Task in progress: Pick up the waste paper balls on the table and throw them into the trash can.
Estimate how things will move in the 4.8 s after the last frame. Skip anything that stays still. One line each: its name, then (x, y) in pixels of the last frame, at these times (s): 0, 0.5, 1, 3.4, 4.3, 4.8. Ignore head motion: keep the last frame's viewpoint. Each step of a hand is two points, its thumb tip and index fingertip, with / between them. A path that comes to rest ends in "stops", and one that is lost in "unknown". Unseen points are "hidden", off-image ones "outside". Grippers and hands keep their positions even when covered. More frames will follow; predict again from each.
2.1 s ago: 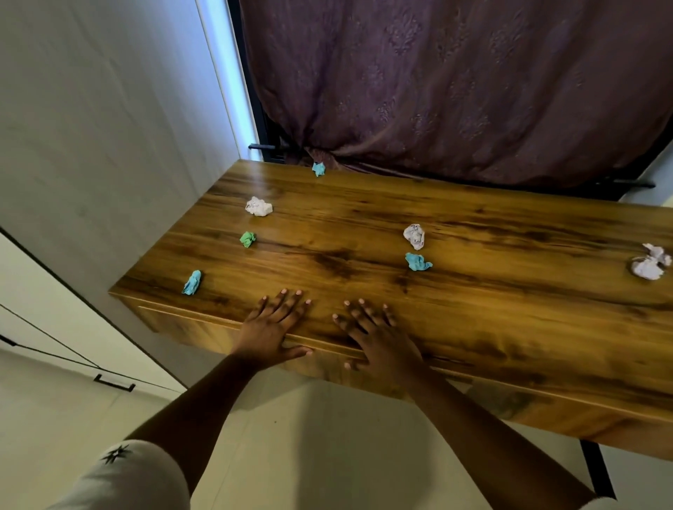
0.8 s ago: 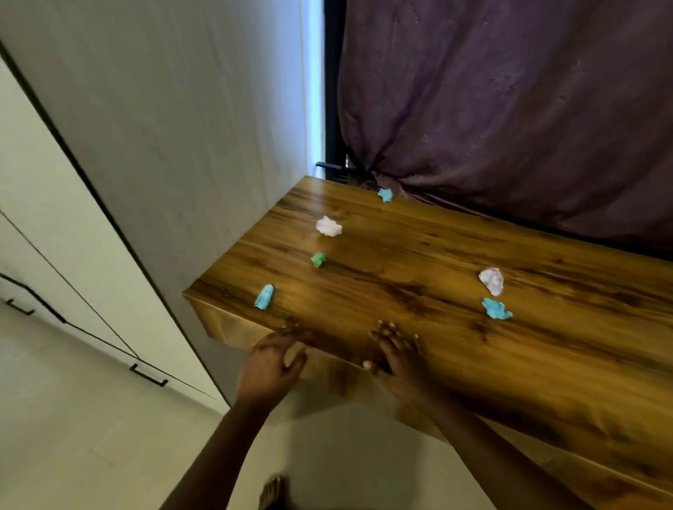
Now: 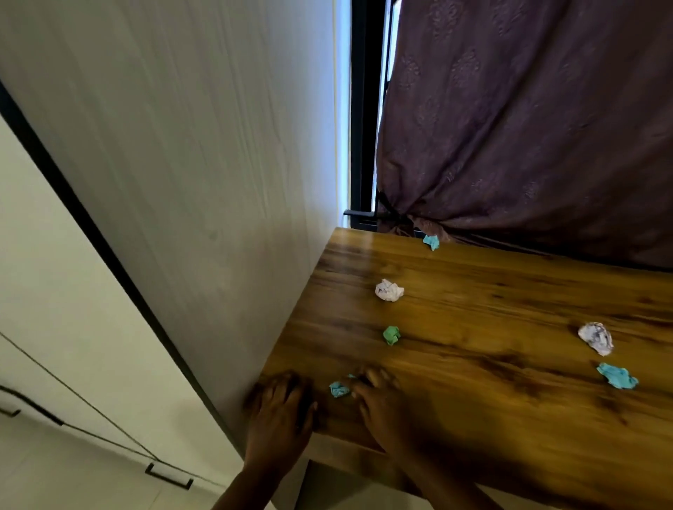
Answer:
blue paper ball: (341, 388) (329, 346) (336, 373) (400, 305) (436, 334) (508, 428)
white paper ball: (389, 290) (389, 290) (389, 290) (399, 299) (431, 322) (496, 401)
blue paper ball: (431, 242) (431, 242) (431, 242) (431, 242) (454, 288) (524, 396)
left hand: (316, 406)/(307, 398) (329, 318)/(354, 318) (336, 342)/(351, 332) (404, 266)/(400, 273) (444, 294)/(440, 291) (517, 377)/(524, 362)
right hand: (352, 398)/(338, 391) (335, 354)/(330, 344) (386, 340)/(390, 318) (442, 252)/(443, 238) (454, 295)/(458, 285) (557, 387)/(543, 373)

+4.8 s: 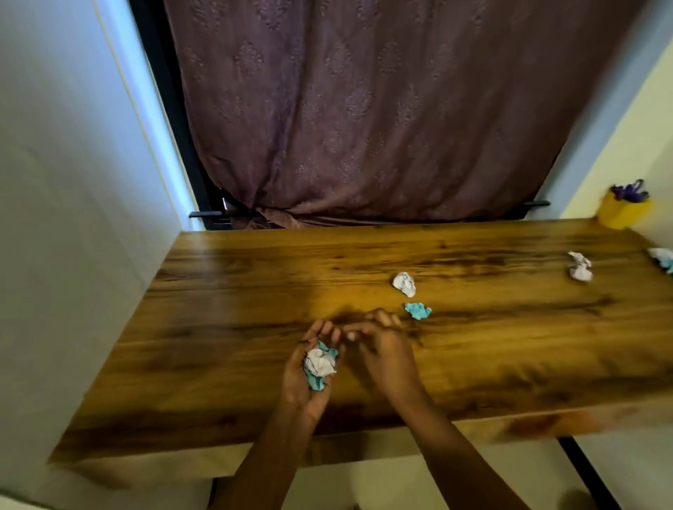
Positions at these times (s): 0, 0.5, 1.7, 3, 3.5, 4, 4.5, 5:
blue paper ball: (314, 382) (363, 377) (405, 352) (437, 326) (495, 319) (591, 294) (615, 291) (618, 288)
white paper ball: (320, 362) (369, 357) (408, 336) (446, 313) (505, 309) (599, 282) (618, 278) (617, 275)
blue paper ball: (329, 350) (377, 346) hidden hidden hidden hidden hidden hidden
blue paper ball: (417, 310) (414, 317) (411, 322) (455, 311) (513, 306) (600, 278) (617, 272) hidden
white paper ball: (404, 283) (404, 283) (406, 282) (443, 289) (508, 288) (594, 264) (610, 260) (610, 255)
white paper ball: (580, 272) (580, 272) (580, 272) (580, 272) (580, 272) (584, 271) (630, 259) (615, 264)
left hand: (318, 336)/(329, 321) (364, 335)/(374, 319) (407, 308)/(407, 304) (447, 286)/(454, 283) (502, 280)/(513, 272) (605, 256)/(589, 256) (620, 255)/(597, 250) (616, 246)/(610, 244)
right hand: (354, 334)/(344, 326) (422, 323)/(412, 307) (409, 293)/(405, 268) (438, 297)/(437, 280) (532, 289)/(523, 276) (585, 278)/(582, 259) (623, 261)/(632, 255) (618, 261)/(610, 258)

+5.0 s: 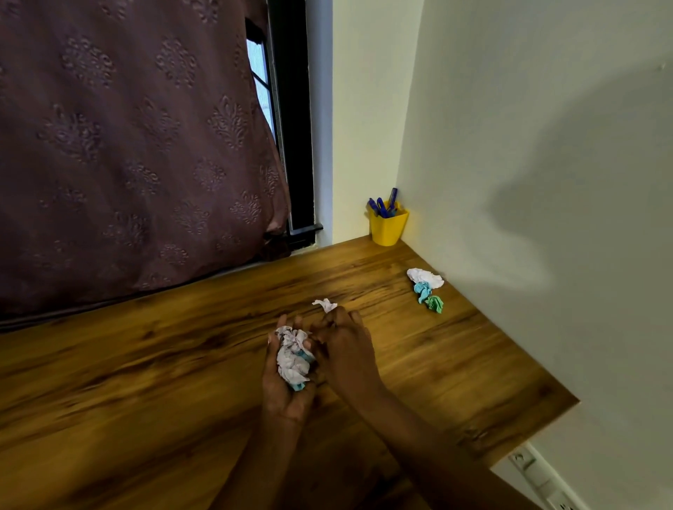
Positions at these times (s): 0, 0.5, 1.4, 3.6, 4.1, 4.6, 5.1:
white paper ball: (292, 369) (280, 359) (310, 357) (374, 335) (363, 337) (368, 348) (362, 328)
white paper ball: (287, 336) (273, 329) hidden hidden hidden hidden hidden
white paper ball: (301, 345) (289, 334) hidden hidden hidden hidden hidden
small white paper scrap: (325, 305) (326, 305) (316, 323) hidden hidden hidden hidden
green paper ball: (434, 304) (434, 304) (434, 304) (379, 306) (370, 307) hidden hidden
blue paper ball: (423, 290) (423, 290) (423, 290) (423, 287) (405, 298) (373, 314) (369, 298)
left hand: (288, 324)/(302, 310) (273, 322)/(276, 314) (311, 315)/(326, 299) (375, 307)/(383, 294) (369, 305)/(377, 300) (358, 305)/(381, 296) (366, 304)/(373, 296)
right hand: (307, 338)/(308, 328) (334, 305)/(337, 292) (327, 309)/(319, 307) (421, 287)/(422, 272) (407, 301)/(414, 294) (383, 311)/(380, 305) (435, 263)/(435, 253)

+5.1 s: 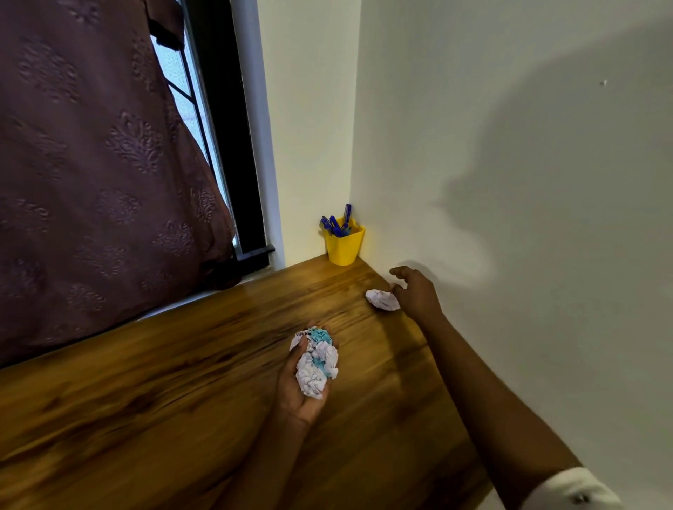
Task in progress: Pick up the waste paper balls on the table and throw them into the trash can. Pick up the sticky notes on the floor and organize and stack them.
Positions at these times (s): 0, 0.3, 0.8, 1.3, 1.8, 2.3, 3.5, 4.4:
white paper ball: (310, 380) (306, 371) (316, 391) outside outside outside hidden hidden
blue paper ball: (321, 336) (315, 328) (326, 345) outside hidden outside hidden hidden
white paper ball: (383, 300) (374, 299) (394, 330) outside hidden outside hidden hidden
left hand: (312, 353)/(323, 336) (304, 348)/(316, 328) (319, 343)/(329, 341) outside/(380, 444) outside outside outside unknown
right hand: (393, 286)/(392, 274) (365, 302)/(370, 301) (374, 326)/(391, 305) outside/(413, 497) unknown

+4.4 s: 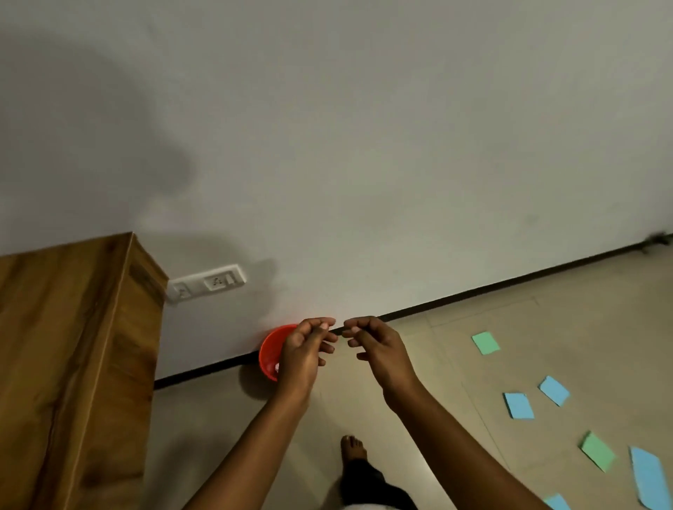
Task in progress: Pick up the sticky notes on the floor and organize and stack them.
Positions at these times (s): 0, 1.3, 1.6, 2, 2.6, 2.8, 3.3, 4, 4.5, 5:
blue sticky note: (518, 406) (518, 406) (518, 406) (518, 406) (514, 396) (521, 376) (495, 339) (474, 328) (516, 349) (528, 362)
green sticky note: (486, 343) (486, 343) (486, 343) (486, 343) (486, 343) (486, 343) (486, 343) (487, 349) (529, 362) (535, 374)
left hand: (323, 326)/(336, 322) (583, 302)/(590, 305) (532, 311)/(528, 315) (503, 342)/(506, 344) (510, 363)/(515, 364) (516, 358)/(514, 358) (491, 333)/(491, 332) (472, 322)/(469, 322) (517, 347)/(517, 347) (532, 362)/(532, 364)
right hand: (353, 329)/(343, 325) (602, 315)/(597, 313) (535, 322)/(534, 325) (524, 389)/(536, 390) (522, 399)/(524, 402) (528, 384)/(528, 383) (512, 353)/(511, 356) (496, 353)/(501, 356) (540, 371)/(539, 371) (545, 384)/(545, 386)

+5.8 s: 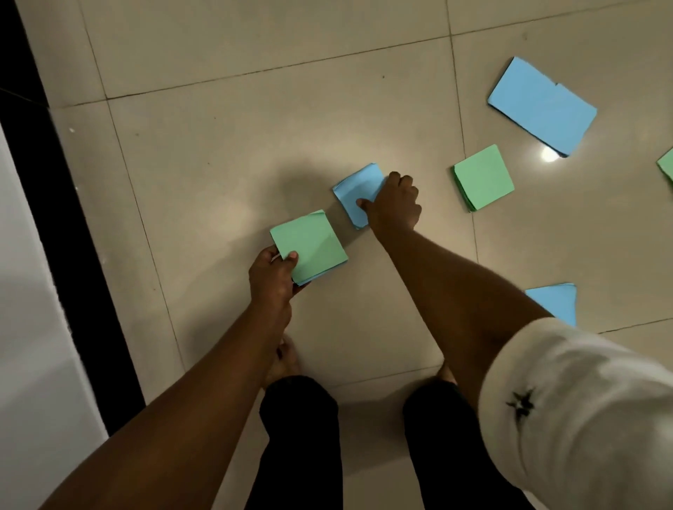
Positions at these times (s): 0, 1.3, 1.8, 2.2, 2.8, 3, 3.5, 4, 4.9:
green sticky note: (309, 246) (387, 242) hidden hidden hidden hidden hidden hidden hidden
blue sticky note: (360, 193) (413, 246) (412, 225) (405, 225) (453, 266) (467, 259) hidden hidden hidden
green sticky note: (484, 177) (484, 177) (480, 173) (471, 182) (491, 247) (501, 267) (490, 286) (482, 275) hidden
blue sticky note: (556, 302) (556, 302) (556, 302) (556, 302) (556, 302) (556, 302) (542, 297) (508, 302) (607, 207)
left hand: (295, 255)/(288, 243) (395, 259)/(392, 244) (408, 232)/(394, 214) (400, 228)/(389, 214) (473, 258)/(469, 244) (513, 270)/(498, 258) (514, 293)/(503, 275) (502, 278)/(495, 264) outside
right hand: (361, 197)/(390, 182) (430, 244)/(447, 233) (481, 195)/(505, 176) (478, 197)/(509, 182) (540, 257)/(541, 252) (552, 284)/(554, 268) (573, 310)/(590, 300) (543, 304)/(560, 304) outside

